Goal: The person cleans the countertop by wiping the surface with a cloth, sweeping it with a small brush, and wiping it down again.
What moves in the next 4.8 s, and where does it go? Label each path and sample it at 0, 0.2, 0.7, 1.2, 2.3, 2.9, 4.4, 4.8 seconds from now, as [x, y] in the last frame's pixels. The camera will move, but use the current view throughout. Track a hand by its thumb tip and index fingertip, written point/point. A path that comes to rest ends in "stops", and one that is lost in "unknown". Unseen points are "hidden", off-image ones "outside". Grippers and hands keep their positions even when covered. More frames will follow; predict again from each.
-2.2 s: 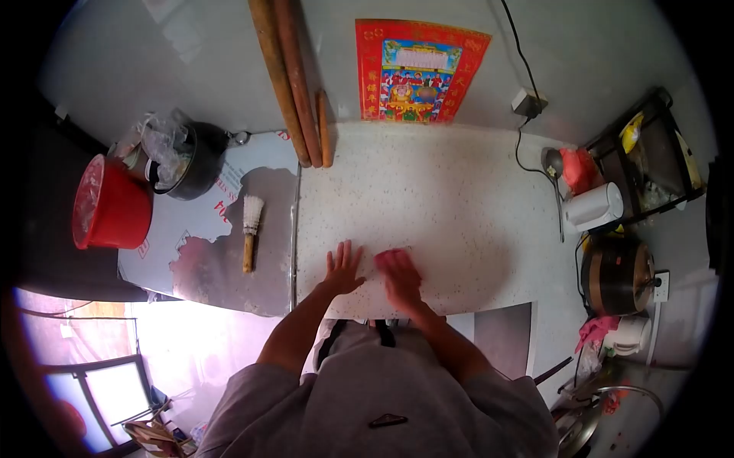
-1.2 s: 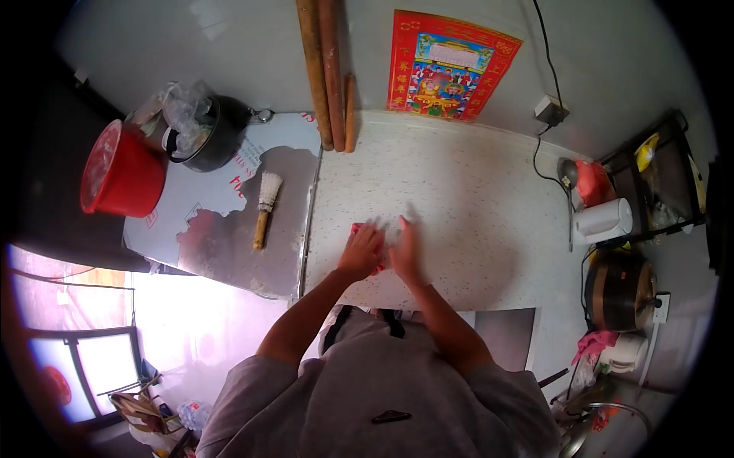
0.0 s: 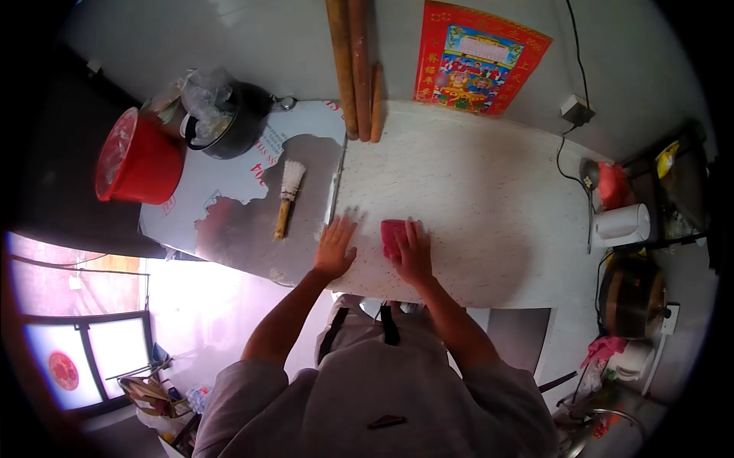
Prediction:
pink cleaning cloth: [397, 238] [396, 237] [361, 263] [338, 276] [350, 259] [352, 264] stops
left hand: [352, 249]/[352, 223] [331, 261]/[325, 232] [321, 266]/[318, 240] [324, 269]/[321, 242] [323, 269]/[321, 242] [324, 255]/[323, 229] unknown
right hand: [391, 254]/[398, 231] [378, 254]/[384, 232] [346, 272]/[351, 251] [326, 288]/[330, 268] [333, 269]/[341, 249] [340, 273]/[344, 250] [340, 274]/[342, 254] [339, 279]/[339, 258]

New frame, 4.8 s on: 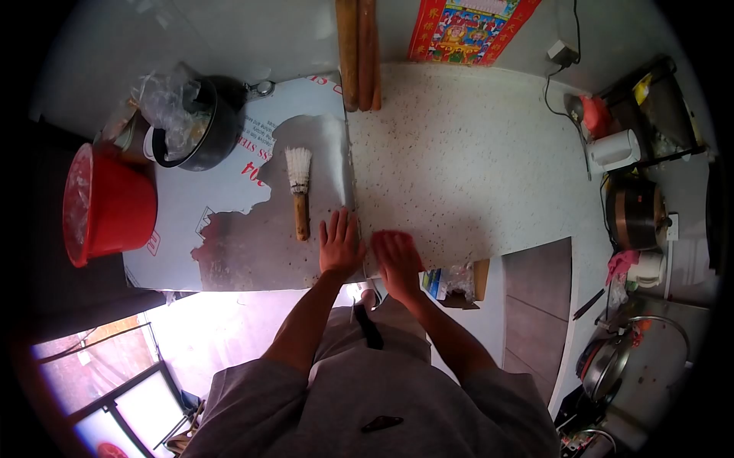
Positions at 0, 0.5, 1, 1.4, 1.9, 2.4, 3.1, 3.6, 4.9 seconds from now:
pink cleaning cloth: [395, 247] [397, 251] [414, 238] [406, 228] [403, 221] [393, 236] [385, 205] [376, 174] [422, 200]
left hand: [360, 243]/[352, 215] [360, 243]/[352, 214] [360, 243]/[353, 214] [360, 243]/[353, 214] [361, 242]/[352, 214] [361, 242]/[351, 214] [351, 221]/[341, 197] stops
right hand: [383, 263]/[380, 240] [394, 267]/[387, 249] [406, 253]/[406, 232] [395, 241]/[403, 215] [389, 233]/[396, 209] [380, 245]/[384, 223] [373, 210]/[373, 189] [364, 181]/[363, 162] [410, 208]/[416, 185]

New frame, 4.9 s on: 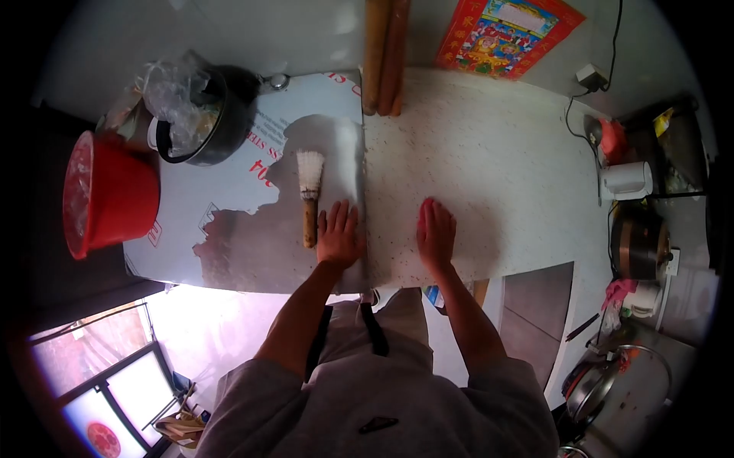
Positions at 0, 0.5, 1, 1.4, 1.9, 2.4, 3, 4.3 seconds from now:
pink cleaning cloth: [434, 216] [455, 241] [470, 231] [480, 216] [464, 219] [456, 231] [454, 217] [461, 216]
left hand: [358, 234]/[353, 207] [360, 231]/[355, 205] [417, 250]/[413, 222] [420, 253]/[411, 223] [419, 253]/[410, 224] [422, 250]/[414, 220] [418, 222]/[413, 196] [422, 221]/[415, 190]
right hand: [421, 225]/[430, 203] [443, 250]/[455, 229] [458, 242]/[467, 220] [468, 231]/[477, 208] [451, 242]/[460, 209] [447, 248]/[446, 225] [481, 202]/[484, 191] [452, 227]/[450, 214]

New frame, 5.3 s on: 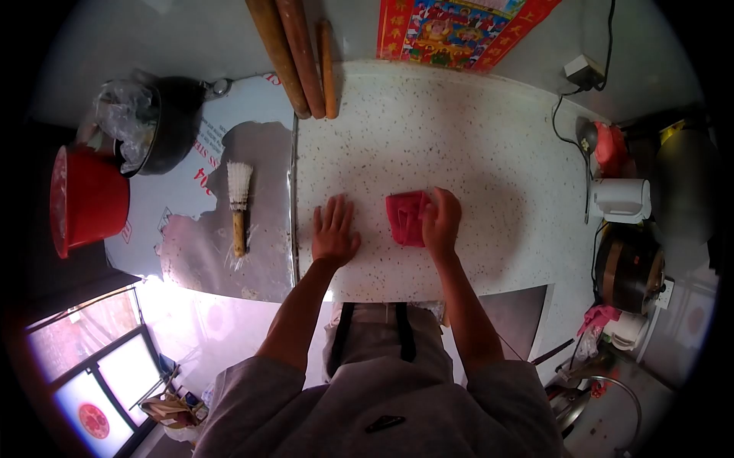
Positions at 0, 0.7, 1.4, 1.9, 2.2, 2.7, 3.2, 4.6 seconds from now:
pink cleaning cloth: [408, 218] [396, 234] [426, 208] [407, 229] [418, 219] [386, 276] [363, 286] [320, 289]
right hand: [428, 205]/[435, 190] [381, 251]/[379, 229] [410, 216]/[418, 196] [393, 243]/[396, 220] [408, 234]/[411, 210] [376, 296]/[375, 275] [362, 304]/[359, 286] [317, 305]/[311, 291]

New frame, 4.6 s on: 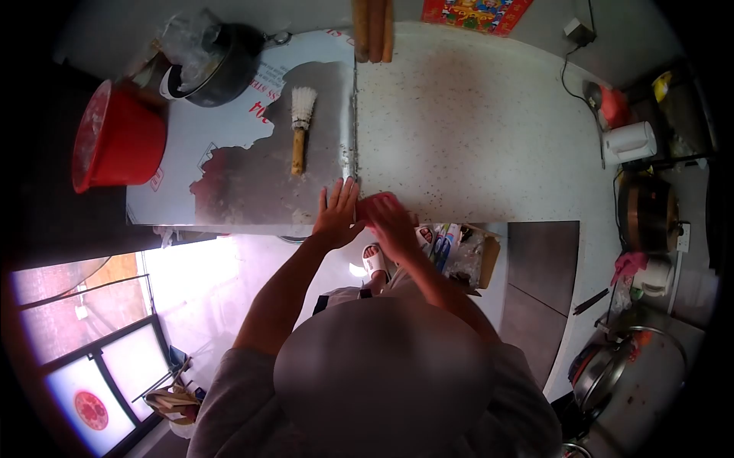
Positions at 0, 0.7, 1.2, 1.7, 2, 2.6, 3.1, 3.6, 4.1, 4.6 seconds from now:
pink cleaning cloth: [378, 210] [477, 201] [515, 201] [523, 201] [477, 204] [508, 187] [508, 158] [512, 143] [503, 150] [498, 166]
left hand: [363, 224]/[354, 185] [377, 222]/[373, 180] [432, 231]/[430, 188] [429, 232]/[429, 189] [431, 222]/[429, 186] [450, 180]/[450, 151] [452, 180]/[448, 150] unknown
right hand: [375, 227]/[371, 207] [468, 214]/[477, 192] [505, 212]/[516, 194] [513, 211]/[524, 193] [474, 219]/[478, 195] [501, 197]/[506, 174] [501, 166]/[507, 146] [503, 145]/[511, 131] [491, 155]/[499, 135] [501, 161]/[500, 155]

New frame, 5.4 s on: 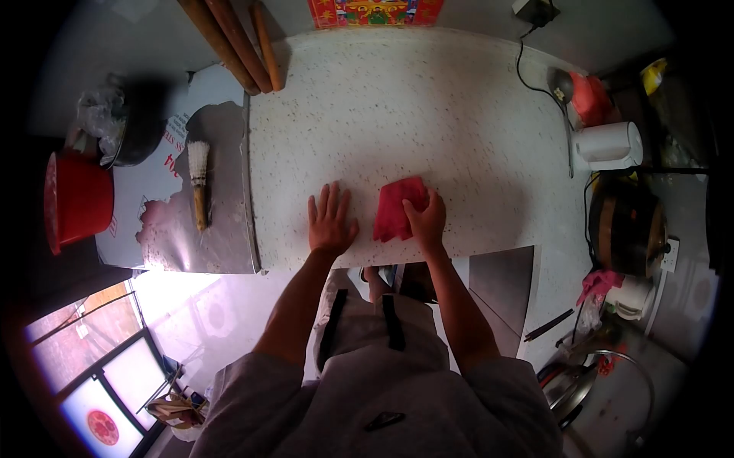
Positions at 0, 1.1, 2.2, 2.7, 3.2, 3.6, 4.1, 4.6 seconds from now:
pink cleaning cloth: [400, 208] [396, 227] [384, 227] [399, 222] [403, 214] [396, 217] [386, 200] [401, 165]
left hand: [354, 222]/[346, 190] [374, 236]/[378, 223] [349, 215]/[353, 201] [339, 213]/[343, 203] [330, 218]/[330, 210] [353, 217]/[349, 192] [354, 212]/[353, 185] [354, 215]/[349, 184]
right hand: [408, 201]/[424, 186] [421, 216]/[412, 198] [411, 215]/[411, 203] [406, 216]/[410, 197] [409, 219]/[420, 198] [381, 231]/[384, 203] [378, 211]/[376, 189] [394, 173]/[390, 155]

